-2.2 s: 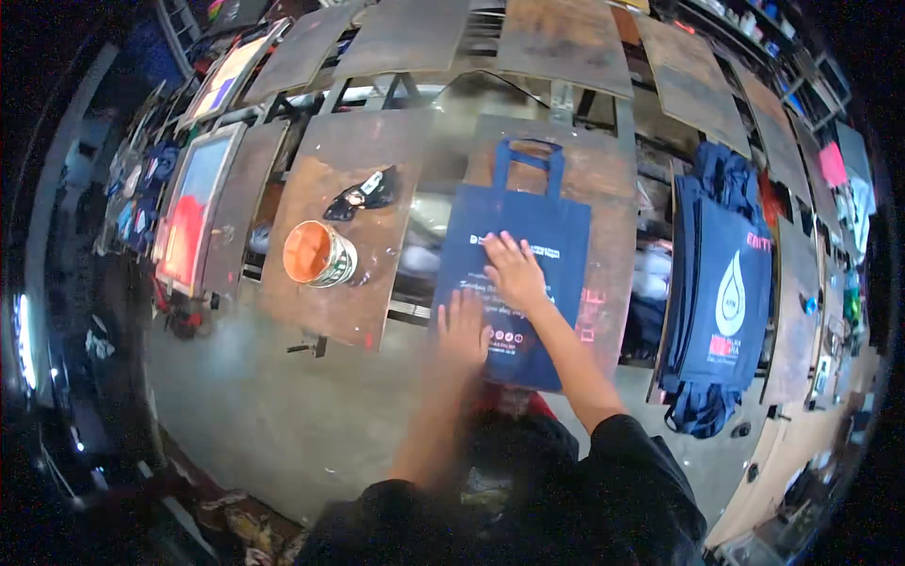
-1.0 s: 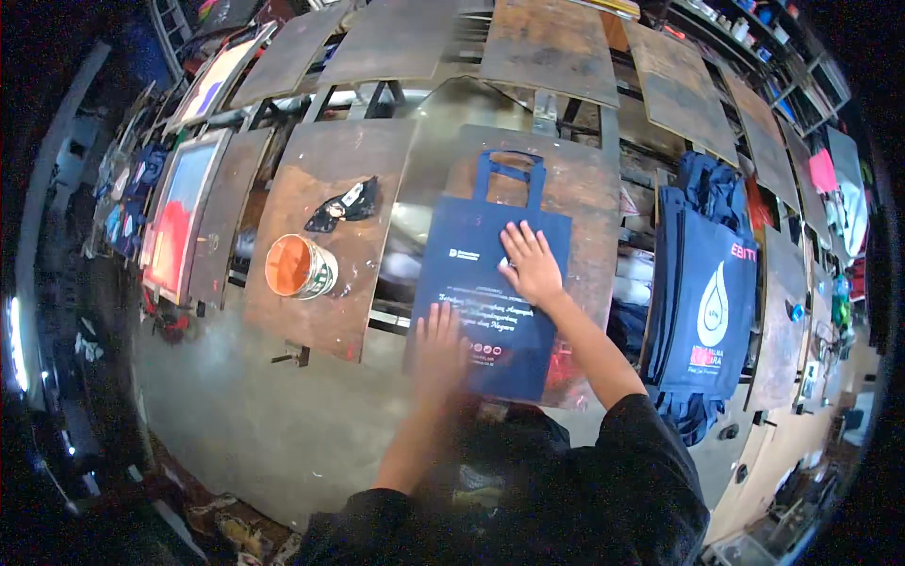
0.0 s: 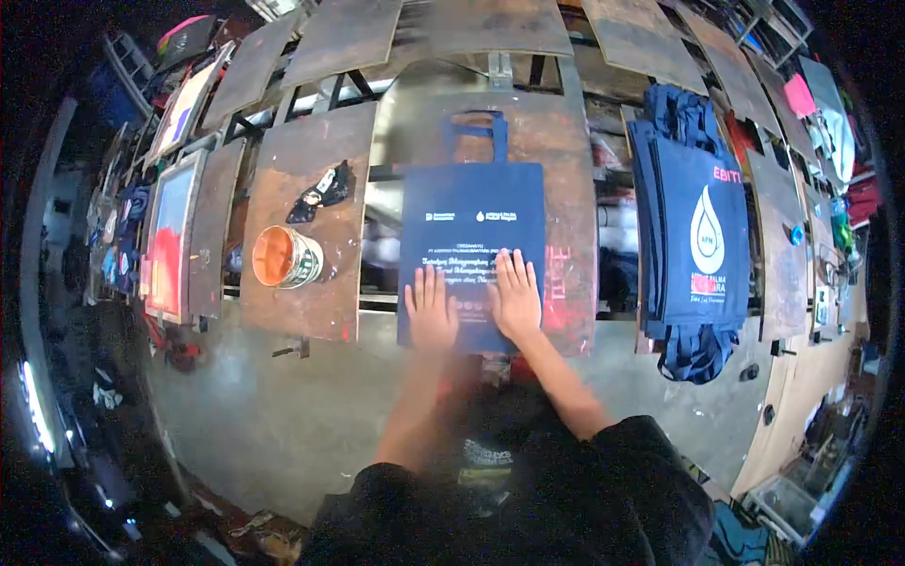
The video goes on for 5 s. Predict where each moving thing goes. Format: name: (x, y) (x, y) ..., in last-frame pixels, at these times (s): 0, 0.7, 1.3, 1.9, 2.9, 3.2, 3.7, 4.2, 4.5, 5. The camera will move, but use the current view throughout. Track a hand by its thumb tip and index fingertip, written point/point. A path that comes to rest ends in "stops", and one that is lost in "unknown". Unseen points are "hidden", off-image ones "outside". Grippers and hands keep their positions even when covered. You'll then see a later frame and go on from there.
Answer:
left hand: (453, 298)/(439, 271) (437, 302)/(426, 275) (443, 305)/(426, 275) (483, 323)/(471, 273) (476, 311)/(475, 269) (474, 313)/(474, 257) (469, 332)/(472, 264) (469, 324)/(474, 266) (465, 304)/(471, 268) (473, 333)/(475, 271)

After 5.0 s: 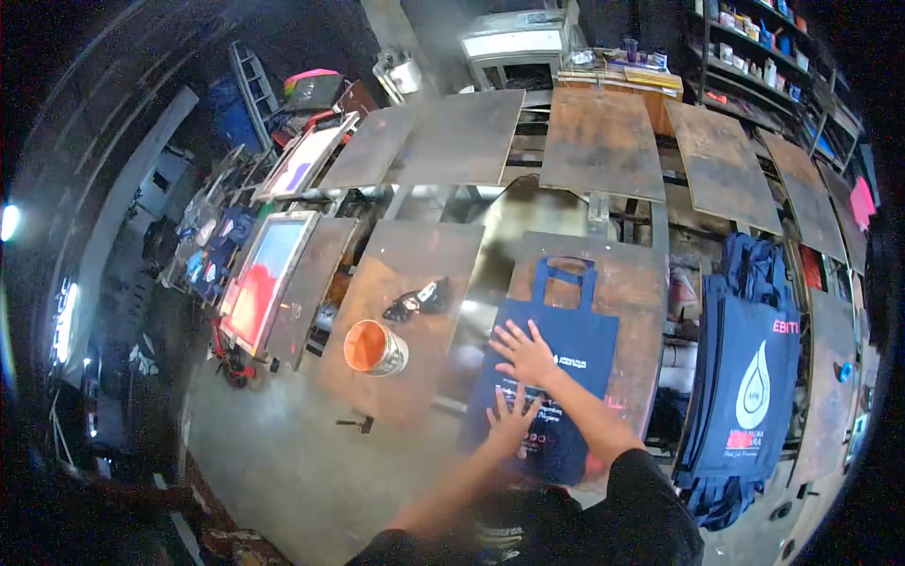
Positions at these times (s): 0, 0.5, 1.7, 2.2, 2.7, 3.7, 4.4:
left hand: (521, 450)/(539, 397) (529, 422)/(538, 393) (526, 446)/(520, 400) (513, 445)/(508, 409) (474, 441)/(473, 415) (478, 428)/(478, 429) (476, 432)/(470, 422)
right hand: (498, 368)/(491, 342) (552, 363)/(559, 333) (543, 460)/(569, 433) stops

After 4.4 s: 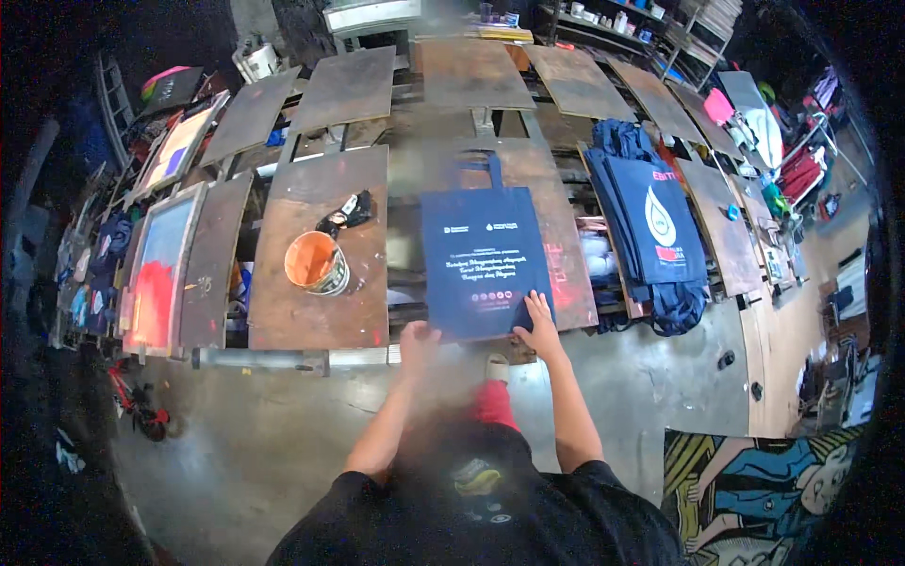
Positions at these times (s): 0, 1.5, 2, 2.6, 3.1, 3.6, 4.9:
left hand: (438, 330)/(426, 325) (488, 329)/(436, 283) (489, 331)/(436, 288) (493, 332)/(436, 292) (485, 334)/(433, 284) (478, 339)/(426, 288) (444, 356)/(416, 335)
right hand: (515, 328)/(526, 296) (487, 264)/(484, 244) (451, 243)/(440, 224) (443, 217)/(440, 194) (486, 232)/(485, 204) (498, 319)/(504, 285) (504, 303)/(513, 273)

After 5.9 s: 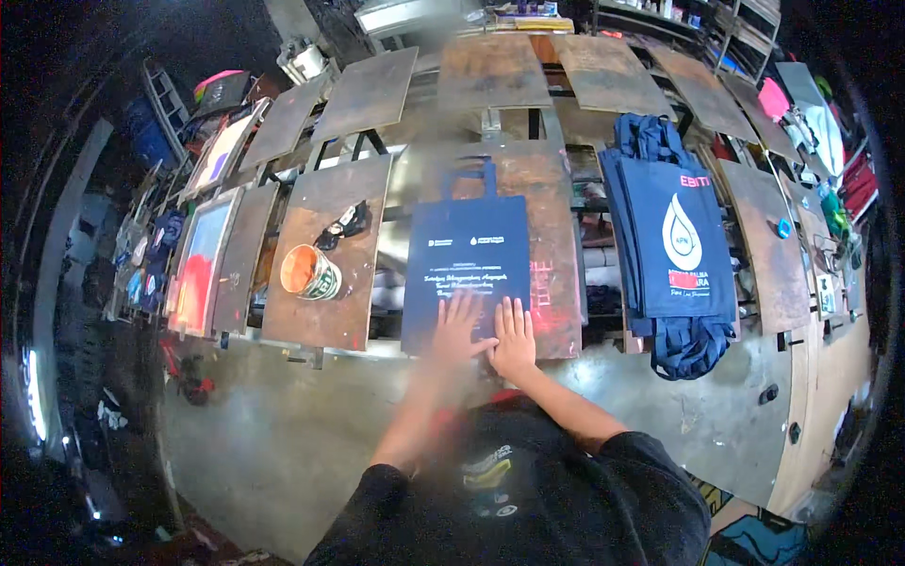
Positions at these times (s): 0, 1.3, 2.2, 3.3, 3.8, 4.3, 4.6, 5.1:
left hand: (495, 342)/(480, 296) (468, 326)/(450, 284) (468, 333)/(450, 291) (462, 328)/(448, 292) (455, 324)/(447, 290) (463, 329)/(451, 294) stops
right hand: (491, 340)/(502, 304) (470, 303)/(499, 279) (421, 307)/(420, 269) (416, 303)/(425, 263) (423, 306)/(428, 261) (416, 293)/(416, 251) (436, 237)/(435, 207) (464, 259)/(457, 236)

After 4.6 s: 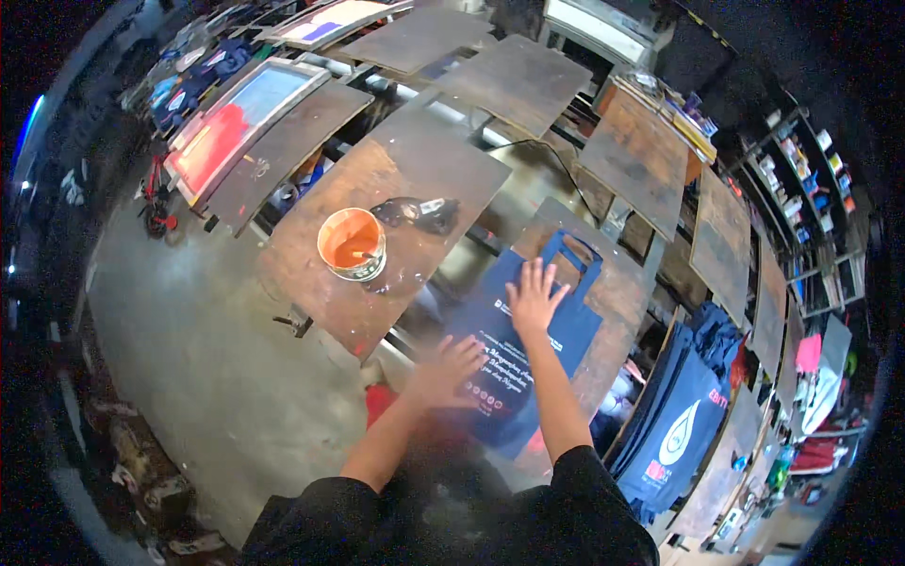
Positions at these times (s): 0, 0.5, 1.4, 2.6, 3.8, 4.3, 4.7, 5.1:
left hand: (479, 403)/(487, 358) (479, 406)/(487, 358) (459, 391)/(473, 351) (230, 389)/(226, 360) (172, 250)/(182, 241) (155, 228)/(169, 222) (150, 222)/(160, 217) (157, 194)/(165, 191)
right hand: (502, 291)/(523, 263) (512, 331)/(521, 305) (501, 371)/(529, 353) (224, 392)/(233, 388) (182, 243)/(176, 245) (166, 228)/(165, 232) (178, 217)/(181, 219) (208, 199)/(220, 196)

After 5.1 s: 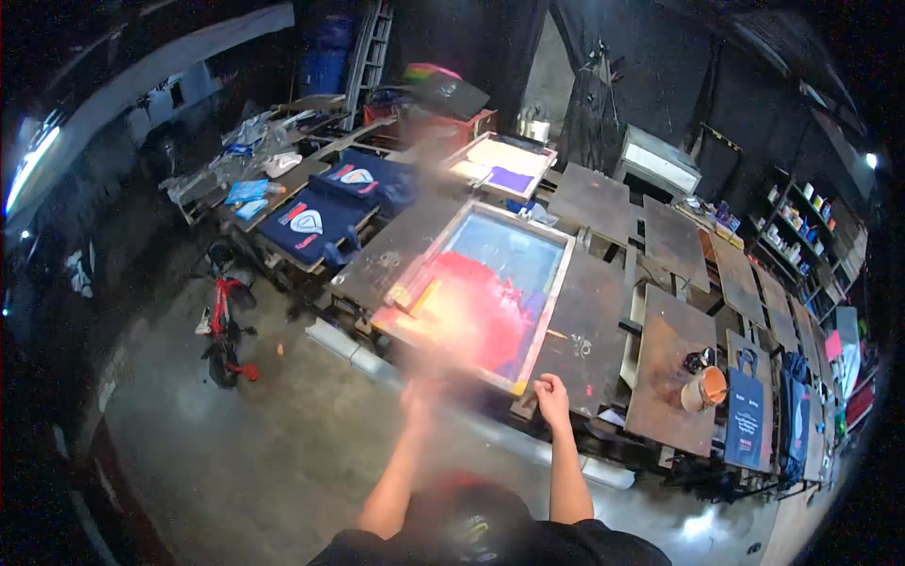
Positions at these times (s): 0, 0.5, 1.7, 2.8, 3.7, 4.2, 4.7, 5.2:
screen printing frame with red ink: (478, 290) (484, 288) (486, 287) (496, 295) (589, 330) (669, 442) (682, 535) (740, 529)
left hand: (419, 376)/(429, 371) (386, 322)/(391, 325) (381, 290)/(375, 311) (391, 291)/(400, 309) (463, 286)/(468, 302) (568, 368)/(559, 386) (629, 452)/(613, 460) (703, 456)/(690, 466)
right hand: (535, 382)/(541, 376) (521, 380)/(542, 373) (533, 361)/(539, 381) (547, 360)/(543, 386) (574, 443)/(559, 457) (610, 559)/(588, 561) outside outside

